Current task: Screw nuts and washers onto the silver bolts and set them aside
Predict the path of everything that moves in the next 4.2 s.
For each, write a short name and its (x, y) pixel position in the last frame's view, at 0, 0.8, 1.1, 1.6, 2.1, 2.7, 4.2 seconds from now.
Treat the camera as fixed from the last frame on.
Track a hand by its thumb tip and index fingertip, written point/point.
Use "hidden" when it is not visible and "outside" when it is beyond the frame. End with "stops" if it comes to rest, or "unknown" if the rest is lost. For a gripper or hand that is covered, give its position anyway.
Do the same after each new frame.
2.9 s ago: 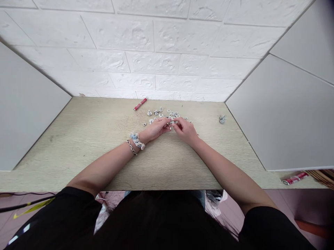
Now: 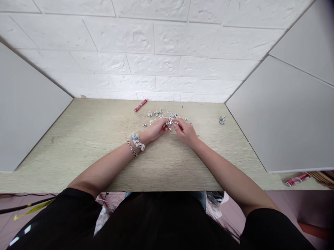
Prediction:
right hand: (174, 125)/(171, 122) (176, 122)/(173, 123) (172, 127)/(170, 122) (175, 124)/(174, 127) (172, 126)/(170, 125) (173, 127)/(171, 124) (174, 124)/(174, 129)

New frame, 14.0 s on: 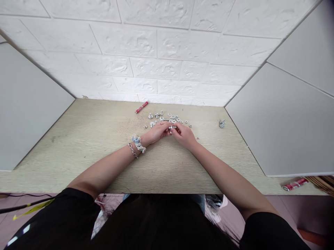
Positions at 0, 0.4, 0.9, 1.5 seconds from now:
silver bolt with nut and washer: (172, 128) (172, 128) (172, 128) (192, 122)
right hand: (172, 130)/(170, 128) (172, 130)/(170, 131) (172, 130)/(171, 131) (192, 118)/(193, 124)

